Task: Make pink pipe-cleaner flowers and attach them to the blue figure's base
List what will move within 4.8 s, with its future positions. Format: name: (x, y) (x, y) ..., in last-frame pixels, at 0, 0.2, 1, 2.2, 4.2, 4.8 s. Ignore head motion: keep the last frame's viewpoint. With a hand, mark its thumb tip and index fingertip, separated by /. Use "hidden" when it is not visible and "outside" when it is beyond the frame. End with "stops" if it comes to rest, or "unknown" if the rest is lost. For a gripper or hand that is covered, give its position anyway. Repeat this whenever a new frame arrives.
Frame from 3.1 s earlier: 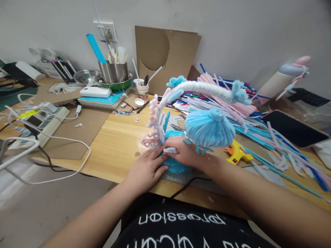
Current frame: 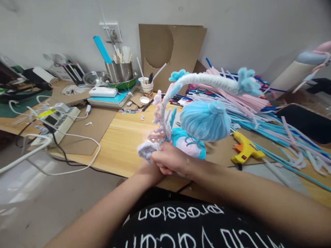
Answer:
pale lavender pipe-cleaner flower: (147, 149) (155, 179) (179, 172) (183, 173) (93, 126) (93, 126)
cream-handled scissors: hidden hidden hidden hidden (216, 135) (204, 153)
right hand: (152, 160)/(159, 163) (166, 183)/(170, 186) (186, 169)/(181, 167) (195, 163)/(186, 157) (223, 139)/(222, 136) (209, 162)/(210, 157)

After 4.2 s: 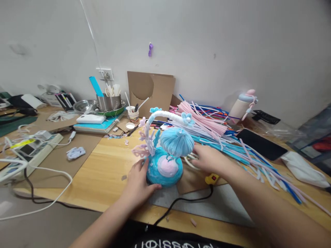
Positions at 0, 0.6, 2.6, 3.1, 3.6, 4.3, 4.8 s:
cream-handled scissors: (190, 160) (182, 177) (183, 170) (178, 170) (175, 175) (177, 171) (177, 168)
left hand: (157, 182)/(149, 159) (155, 182)/(160, 172) (159, 182)/(160, 165) (148, 175)/(150, 168) (147, 174)/(150, 169) (148, 175)/(151, 170) (146, 172)/(150, 165)
right hand: (196, 163)/(195, 161) (186, 187)/(187, 181) (185, 169)/(184, 167) (182, 170)/(185, 169) (180, 175)/(178, 173) unknown

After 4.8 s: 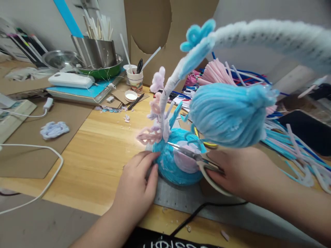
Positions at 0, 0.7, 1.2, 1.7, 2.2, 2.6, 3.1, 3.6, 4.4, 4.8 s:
blue pipe-cleaner lamp figure: (191, 127) (194, 127) (195, 133) (197, 134) (186, 123) (191, 125) (189, 126) (190, 128) (188, 125) (191, 124)
cream-handled scissors: (201, 161) (209, 164) (195, 185) (219, 188) (215, 160) (214, 189) (201, 185) (197, 181) (221, 179) (223, 171)
left hand: (157, 167)/(163, 156) (177, 154)/(176, 156) (143, 165)/(143, 167) (162, 174)/(165, 148) (182, 172)/(168, 163) (172, 159)/(176, 162) (165, 178)/(171, 170) (165, 179)/(172, 170) (169, 178)/(175, 168) (174, 182)/(187, 168)
right hand: (209, 166)/(216, 168) (213, 169)/(223, 174) (203, 194)/(209, 190) (215, 195)/(215, 194) (216, 167)/(216, 171) (224, 202)/(226, 196) (209, 198)/(214, 195) (204, 193)/(207, 190) (229, 191)/(237, 192) (233, 184)/(238, 181)

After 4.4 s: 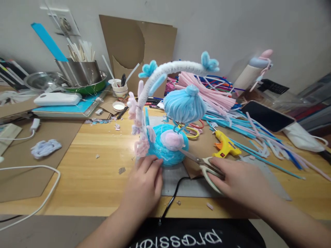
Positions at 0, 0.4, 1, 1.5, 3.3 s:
blue pipe-cleaner lamp figure: (170, 124) (172, 123) (167, 125) (163, 119) (158, 121)
cream-handled scissors: (203, 164) (203, 158) (198, 150) (208, 159) (202, 166)
left hand: (160, 171)/(164, 161) (166, 174)/(175, 160) (155, 169)/(152, 154) (171, 166)/(170, 143) (140, 147)/(134, 128)
right hand: (208, 171)/(215, 171) (211, 165)/(215, 162) (194, 141)/(187, 150) (214, 168)/(219, 174) (182, 146)/(171, 135)

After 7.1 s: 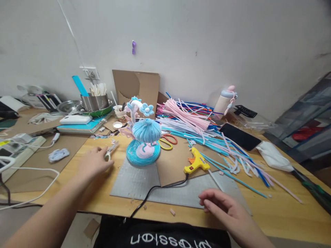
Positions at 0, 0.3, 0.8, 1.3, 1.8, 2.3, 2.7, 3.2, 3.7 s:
cream-handled scissors: (110, 151) (116, 146) stops
yellow hot glue gun: (197, 163) (197, 163) (184, 171) (172, 183) (179, 182) (186, 186) (185, 186) (97, 176) (79, 147)
left hand: (114, 157)/(111, 149) (118, 146)/(116, 143) (181, 194)/(179, 175) (162, 195)/(164, 187) (165, 197)/(169, 184) (168, 202)/(175, 188) (167, 202)/(175, 188) (100, 194)/(95, 186) (81, 150)/(80, 153)
right hand: (203, 197)/(199, 198) (207, 185)/(200, 182) (181, 190)/(169, 182) (185, 171)/(180, 164) (186, 151)/(179, 156) (181, 160)/(182, 163) (185, 155)/(185, 157) (201, 150)/(206, 150) (193, 155)/(195, 154)

